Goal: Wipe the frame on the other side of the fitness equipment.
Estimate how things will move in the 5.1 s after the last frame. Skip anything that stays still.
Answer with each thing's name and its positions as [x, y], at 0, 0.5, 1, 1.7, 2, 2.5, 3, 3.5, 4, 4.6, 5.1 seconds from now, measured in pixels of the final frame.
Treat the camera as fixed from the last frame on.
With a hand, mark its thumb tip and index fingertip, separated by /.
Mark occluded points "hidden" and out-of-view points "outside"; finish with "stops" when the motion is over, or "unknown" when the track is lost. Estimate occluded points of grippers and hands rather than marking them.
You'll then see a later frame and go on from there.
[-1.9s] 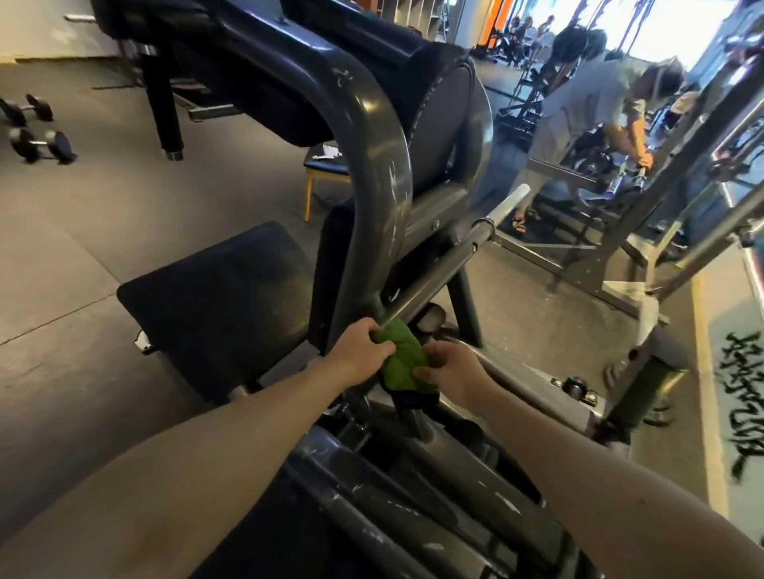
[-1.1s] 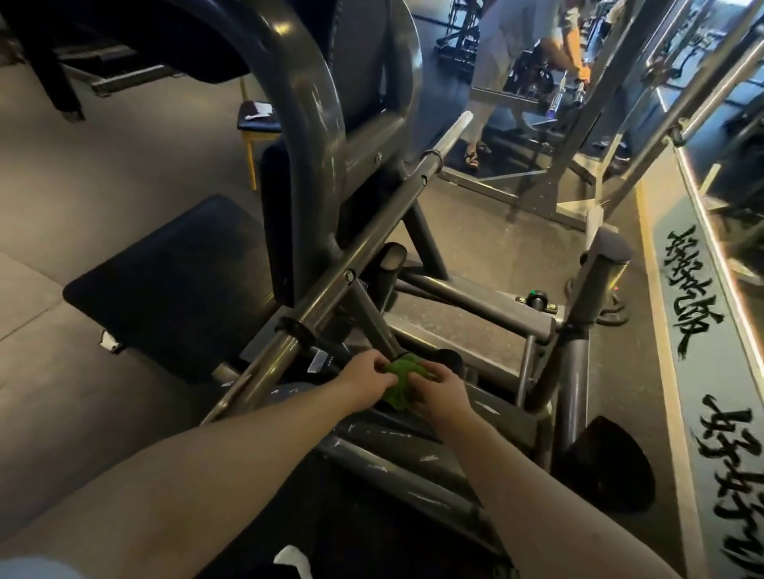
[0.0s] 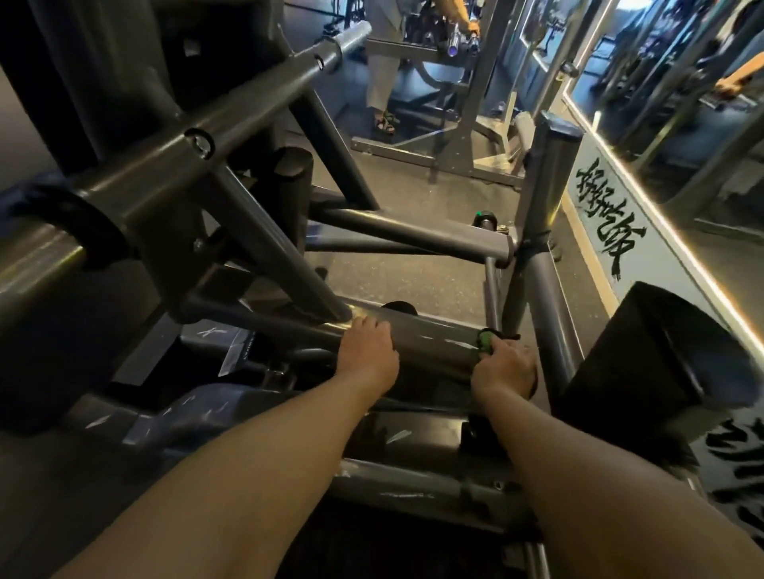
green cleaning cloth: [487, 341] [453, 338] [455, 349] [421, 337] [487, 353] [464, 343] [425, 335] [435, 335] [433, 339] [484, 349] [474, 339]
left hand: [398, 347]/[388, 325] [396, 351]/[389, 324] [394, 355]/[389, 330] [386, 349]/[392, 319] [385, 349]/[391, 320] [385, 349]/[390, 320] [377, 343]/[374, 324] stops
right hand: [488, 357]/[491, 337] [456, 350]/[452, 338] [462, 361]/[457, 363] [424, 349]/[429, 354] [487, 363]/[490, 371] [460, 350]/[462, 358] [427, 344]/[428, 347] [440, 342]/[442, 346] [439, 345]/[438, 353] [493, 353]/[491, 348] [478, 345]/[477, 343]

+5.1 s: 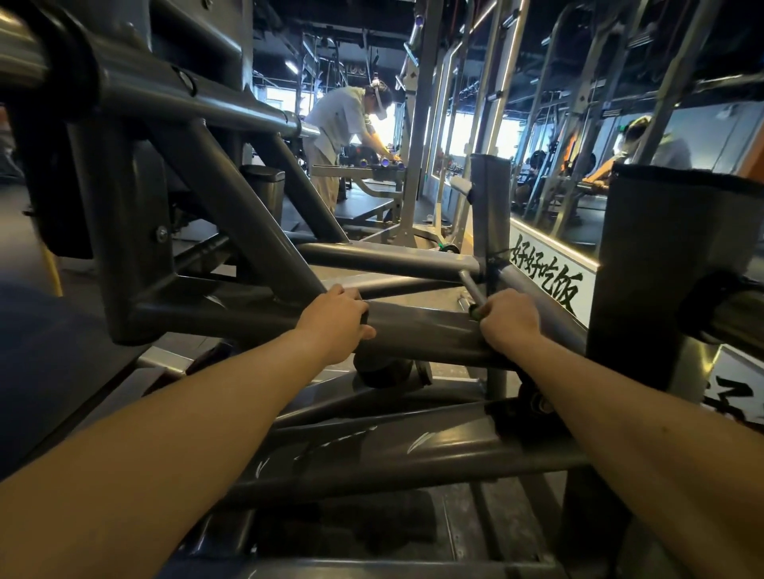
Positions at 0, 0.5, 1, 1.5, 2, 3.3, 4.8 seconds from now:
green cleaning cloth: [476, 312] [499, 316] [478, 312] [456, 308] [434, 303] [337, 333] [277, 353]
left hand: [373, 326]/[369, 304] [370, 326]/[371, 305] [340, 324]/[341, 305] [362, 330]/[363, 309] [361, 327]/[365, 302] [289, 319]/[285, 299] [260, 308]/[278, 326]
right hand: [482, 316]/[480, 316] [505, 322]/[506, 325] [476, 320]/[484, 323] [494, 318]/[491, 328] [433, 312]/[433, 320] [338, 327]/[341, 300] [283, 338]/[278, 322]

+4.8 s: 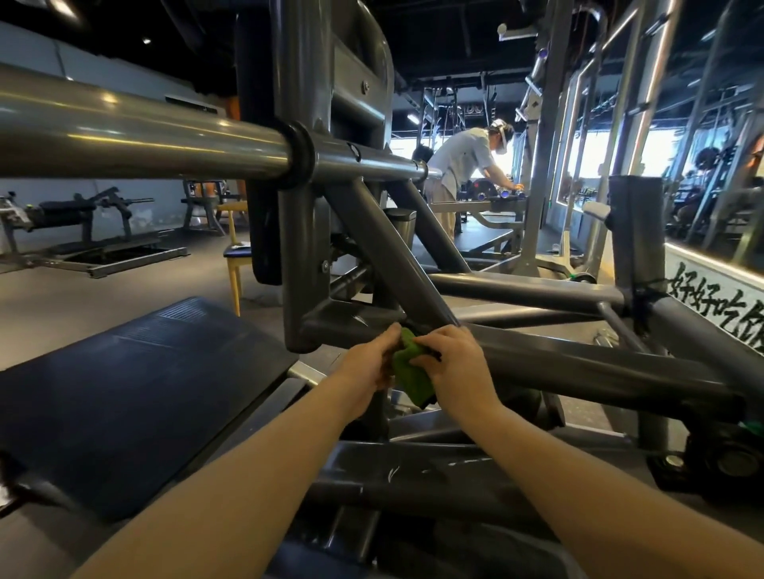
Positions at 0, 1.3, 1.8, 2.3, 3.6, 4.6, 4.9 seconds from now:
green cleaning cloth: [412, 369] [393, 326] [381, 333] [358, 322] [361, 307] [423, 365] [450, 372]
left hand: [399, 328]/[412, 346] [386, 319]/[397, 316] [377, 323]/[381, 318] [352, 304]/[356, 310] [353, 297]/[355, 298] [419, 338]/[422, 334] [436, 343]/[448, 330]
right hand: [418, 355]/[413, 340] [433, 340]/[451, 333] [430, 338]/[453, 329] [427, 337]/[453, 329] [426, 335]/[453, 326] [456, 355]/[451, 333] [457, 349]/[452, 343]

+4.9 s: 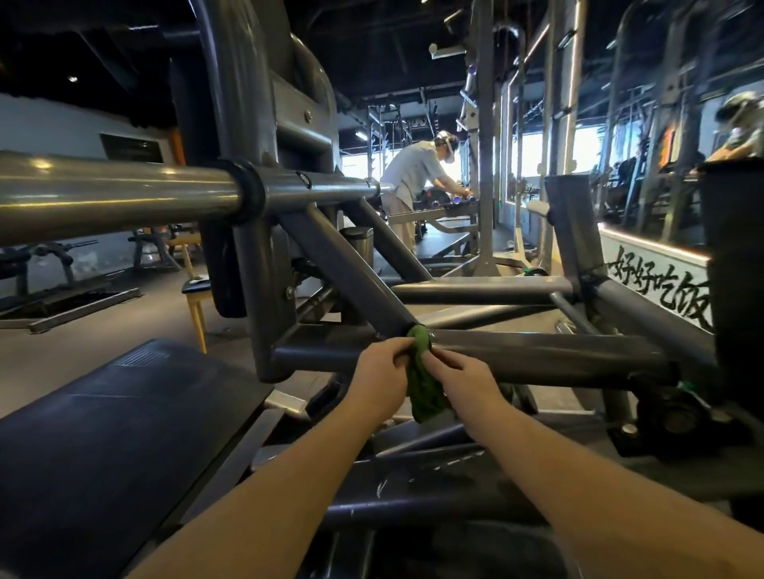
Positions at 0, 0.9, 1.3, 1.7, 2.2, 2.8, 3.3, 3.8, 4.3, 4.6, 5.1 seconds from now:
green cleaning cloth: [423, 378] [436, 335] [457, 334] [566, 356] [473, 384] [511, 479] [584, 531] outside outside outside [737, 539]
left hand: [406, 353]/[416, 339] [377, 349]/[368, 333] [403, 365]/[388, 340] [409, 366]/[392, 341] [424, 364]/[405, 346] [494, 452]/[501, 448] [589, 495]/[577, 480] [653, 555]/[639, 524] outside/[626, 565] outside/[594, 513] [609, 473]/[598, 436]
right hand: [425, 356]/[421, 351] [442, 347]/[444, 341] [460, 360]/[463, 346] [567, 379]/[575, 355] [478, 375]/[481, 361] [528, 450]/[523, 446] [619, 531]/[610, 524] outside/[651, 573] [671, 575]/[682, 519] outside/[665, 546] outside

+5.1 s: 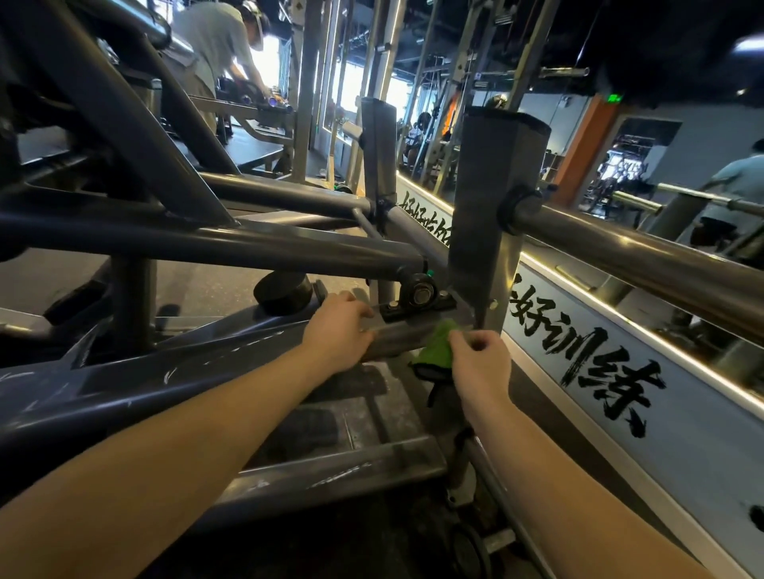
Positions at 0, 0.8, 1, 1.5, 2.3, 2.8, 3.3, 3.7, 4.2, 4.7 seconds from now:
green cleaning cloth: [438, 355] [393, 330] [431, 316] [389, 328] [349, 316] [341, 317] [291, 331] [289, 337] [276, 341] [267, 341]
left hand: [377, 329]/[374, 307] [350, 327]/[349, 307] [349, 328]/[346, 309] [329, 333]/[331, 312] [293, 342]/[291, 318] [286, 344]/[290, 316] [253, 360]/[254, 329] [247, 363]/[247, 330] [247, 365]/[248, 330] [244, 365]/[240, 333]
right hand: [456, 329]/[460, 332] [401, 335]/[402, 322] [422, 323]/[429, 317] [384, 350]/[385, 342] [355, 329]/[351, 319] [343, 331]/[343, 322] [298, 353]/[295, 342] [294, 344]/[292, 341] [281, 343]/[277, 343] [267, 346]/[262, 346]

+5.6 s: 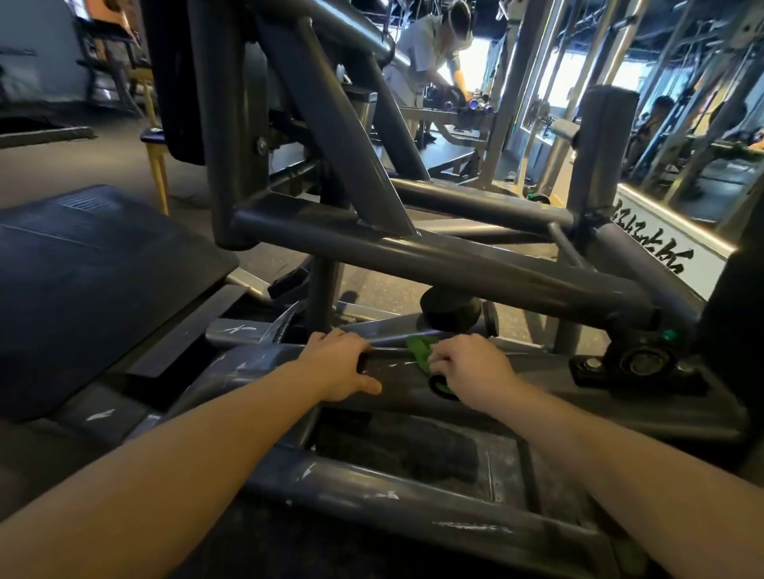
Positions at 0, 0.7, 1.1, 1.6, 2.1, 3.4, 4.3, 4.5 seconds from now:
green cleaning cloth: [425, 358] [439, 363] [421, 362] [413, 369] [395, 371] [404, 382] [371, 387] [370, 364]
left hand: [379, 382]/[373, 345] [373, 383]/[363, 348] [367, 385]/[360, 349] [353, 388]/[352, 351] [347, 391]/[345, 354] [333, 388]/[331, 356] [313, 384]/[310, 357] [309, 383]/[301, 356]
right hand: [437, 365]/[430, 362] [436, 356]/[426, 349] [419, 349]/[409, 352] [409, 352]/[397, 359] [390, 353]/[379, 359] [397, 358]/[389, 357] [363, 361]/[357, 357] [369, 346]/[365, 338]

